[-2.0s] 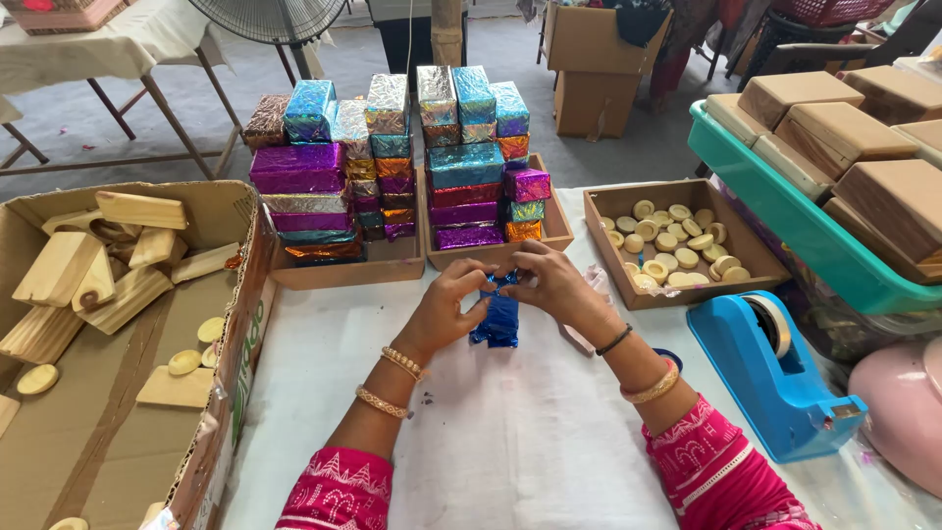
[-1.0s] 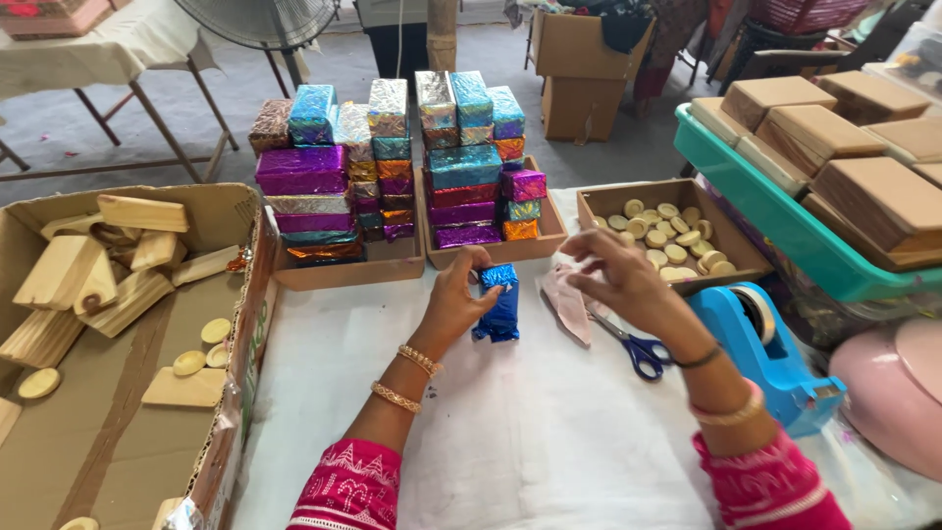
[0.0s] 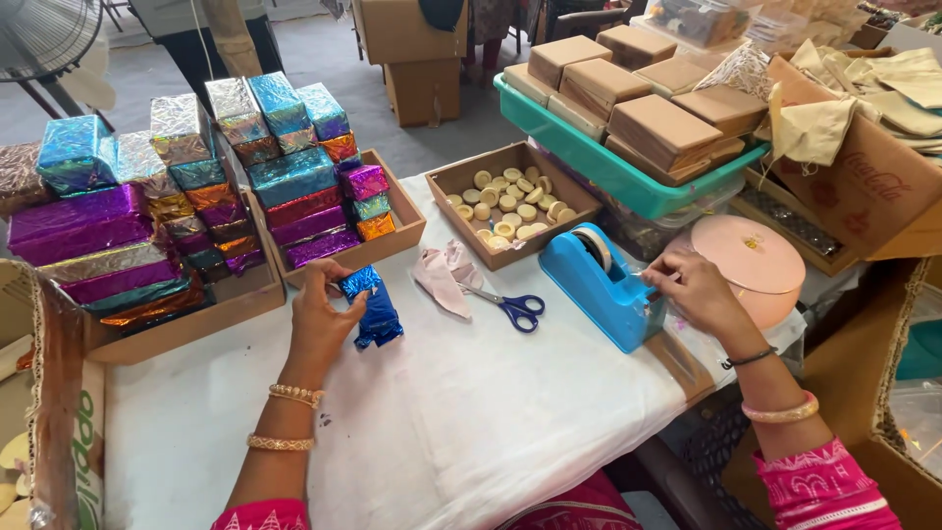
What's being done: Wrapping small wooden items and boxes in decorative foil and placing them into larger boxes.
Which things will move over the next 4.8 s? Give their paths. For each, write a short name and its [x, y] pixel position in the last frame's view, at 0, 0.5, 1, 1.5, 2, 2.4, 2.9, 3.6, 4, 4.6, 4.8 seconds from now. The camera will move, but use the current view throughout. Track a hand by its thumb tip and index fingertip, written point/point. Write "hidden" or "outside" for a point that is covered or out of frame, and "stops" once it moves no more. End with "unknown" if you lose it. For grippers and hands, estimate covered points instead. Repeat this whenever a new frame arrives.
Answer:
left hand: [365, 293]/[338, 270] [366, 294]/[338, 272] [368, 293]/[343, 271] [374, 288]/[347, 266] [371, 287]/[345, 263] [371, 287]/[347, 263] [373, 288]/[350, 265] [374, 290]/[350, 268] [370, 288]/[349, 263] [374, 294]/[349, 249] [359, 281]/[336, 247]
right hand: [643, 279]/[647, 283] [668, 293]/[673, 278] [670, 309]/[671, 309] [545, 319]/[547, 311] [373, 283]/[376, 275] [371, 281]/[376, 276] [373, 284]/[376, 272] [372, 283]/[368, 259] [375, 290]/[355, 259] [381, 297]/[365, 250] [389, 272]/[393, 255]

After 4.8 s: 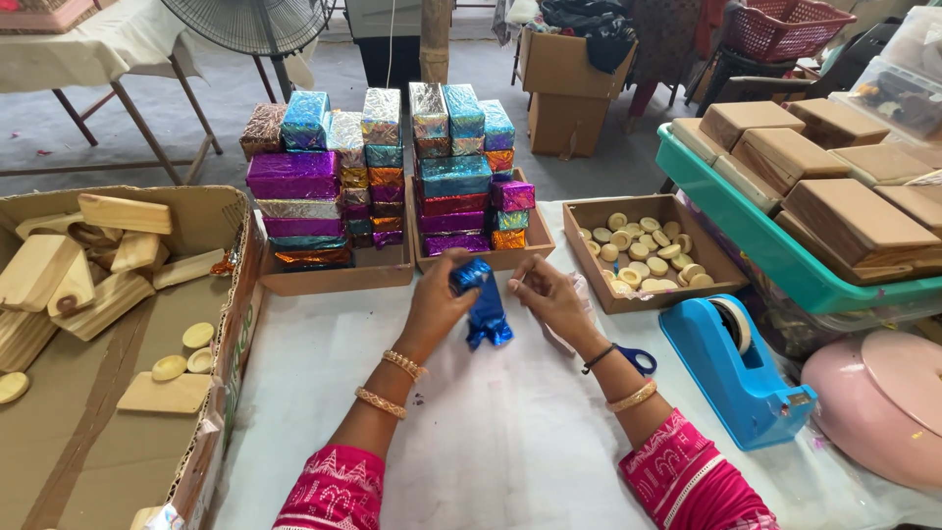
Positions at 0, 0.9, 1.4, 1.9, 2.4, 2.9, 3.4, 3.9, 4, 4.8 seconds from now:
small block wrapped in dark blue foil: [483, 302] [494, 290] [493, 291] [518, 266] [478, 280] [479, 296] stops
left hand: [479, 289]/[469, 254] [498, 308]/[487, 276] [494, 285]/[485, 253] [493, 298]/[479, 261] [472, 274]/[447, 229] [480, 290]/[466, 247] [473, 275]/[468, 262] [472, 273]/[463, 270] [473, 274]/[465, 272] [472, 291]/[468, 278]
right hand: [509, 289]/[515, 275] [501, 299]/[509, 273] [499, 302]/[502, 276] [530, 271]/[514, 271] [486, 311]/[471, 351] [487, 270]/[479, 247] [481, 272]/[480, 258] [484, 277]/[476, 264] [485, 276]/[480, 266] [488, 290]/[485, 277]

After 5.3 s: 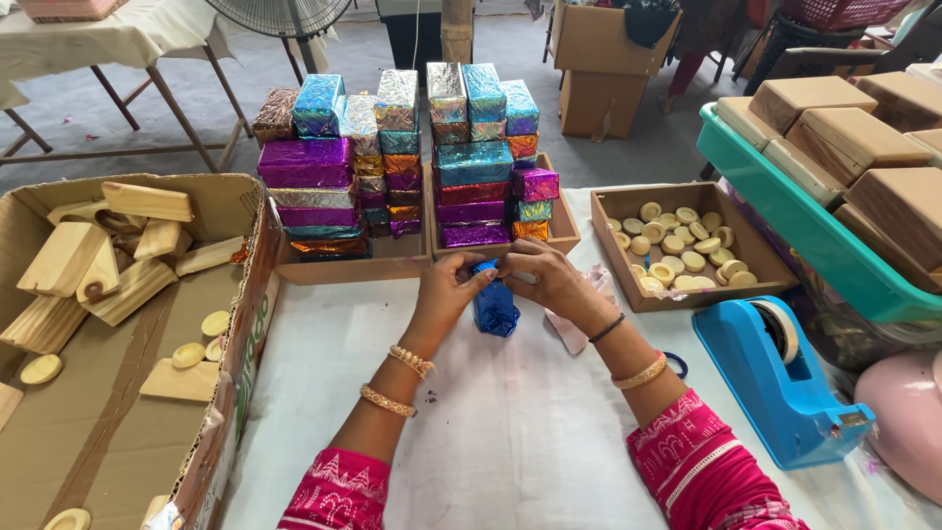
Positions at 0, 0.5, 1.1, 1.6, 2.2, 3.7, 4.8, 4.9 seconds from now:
left hand: [493, 274]/[485, 261] [497, 282]/[487, 265] [500, 290]/[491, 271] [502, 290]/[494, 273] [493, 294]/[483, 275] stops
right hand: [503, 287]/[503, 276] [499, 278]/[488, 259] [501, 290]/[495, 263] [538, 281]/[526, 243] [887, 386]/[887, 381] [824, 468]/[827, 466] [502, 297]/[509, 289] [503, 296]/[508, 290]

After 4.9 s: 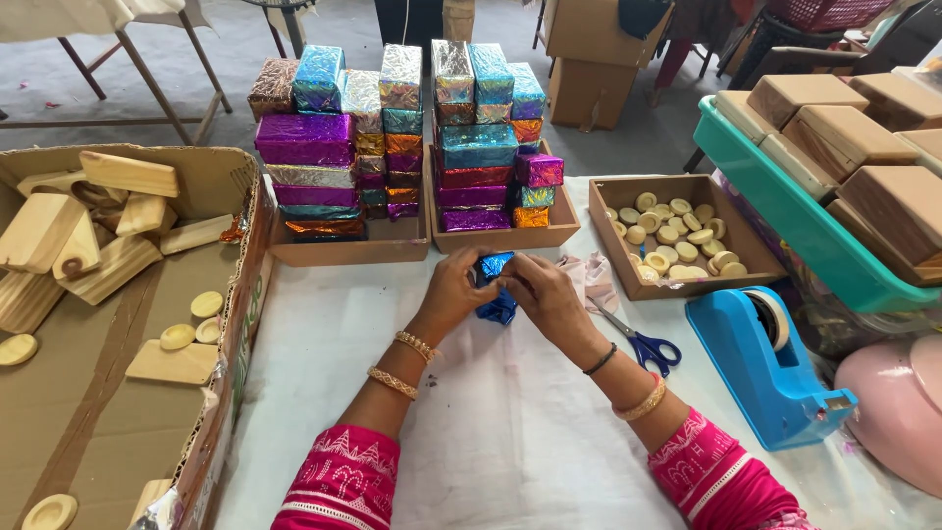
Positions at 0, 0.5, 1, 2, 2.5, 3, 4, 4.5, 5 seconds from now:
small block wrapped in dark blue foil: [496, 289] [497, 289] [501, 289] [497, 288] [486, 266] [524, 246] [505, 279] [512, 284] [521, 289]
left hand: [499, 283]/[493, 254] [499, 285]/[494, 252] [504, 288]/[497, 254] [498, 269]/[499, 253] [484, 251]/[473, 237] [492, 270]/[489, 245] [510, 283]/[504, 240] [513, 280]/[511, 250] [524, 290]/[521, 253]
right hand: [505, 281]/[510, 275] [504, 280]/[513, 269] [509, 281]/[511, 251] [515, 288]/[504, 249] [510, 286]/[508, 300] [525, 269]/[525, 259] [520, 279]/[522, 252] [527, 277]/[531, 230] [544, 269]/[547, 254]

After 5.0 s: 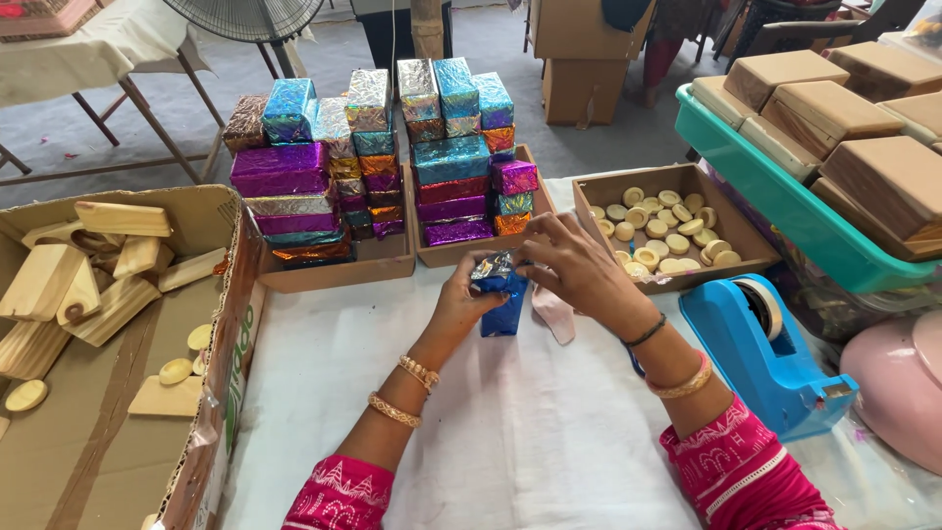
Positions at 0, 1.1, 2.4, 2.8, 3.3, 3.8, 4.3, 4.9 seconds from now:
small block wrapped in dark blue foil: [500, 296] [499, 292] [498, 293] [474, 288] [471, 287] stops
left hand: [506, 296]/[500, 259] [502, 293]/[499, 259] [500, 291]/[493, 275] [480, 273]/[479, 266] [474, 265]/[465, 251] [469, 261]/[459, 247] [464, 256]/[461, 248] [455, 276]/[441, 243]
right hand: [518, 275]/[520, 260] [506, 302]/[511, 249] [503, 300]/[507, 252] [483, 292]/[484, 256] [485, 266]/[493, 246] [501, 258]/[501, 238] [481, 278]/[479, 258] [484, 276]/[481, 258]

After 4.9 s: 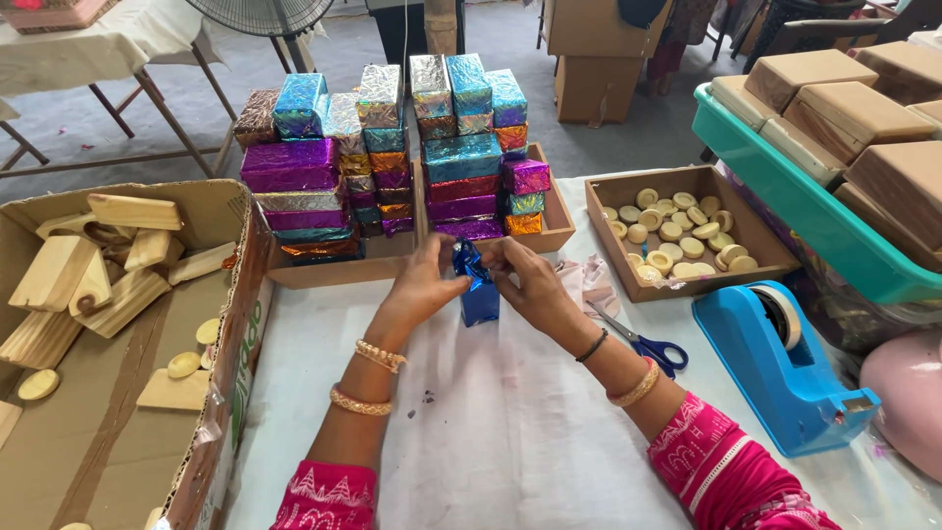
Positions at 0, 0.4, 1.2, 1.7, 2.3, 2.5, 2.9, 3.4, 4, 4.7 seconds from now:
left hand: [466, 276]/[453, 242] [473, 267]/[474, 263] [457, 242]/[447, 243] [465, 278]/[450, 268] [469, 270]/[454, 246] [467, 275]/[457, 251] [470, 285]/[471, 268] [477, 293]/[485, 279] [472, 294]/[478, 282] [475, 293]/[475, 258]
right hand: [496, 276]/[493, 258] [488, 282]/[489, 258] [487, 279]/[470, 261] [490, 282]/[471, 252] [484, 277]/[476, 251] [489, 277]/[479, 248] [495, 269]/[489, 241] [489, 265]/[475, 255] [485, 289]/[473, 258] [490, 284]/[481, 270]

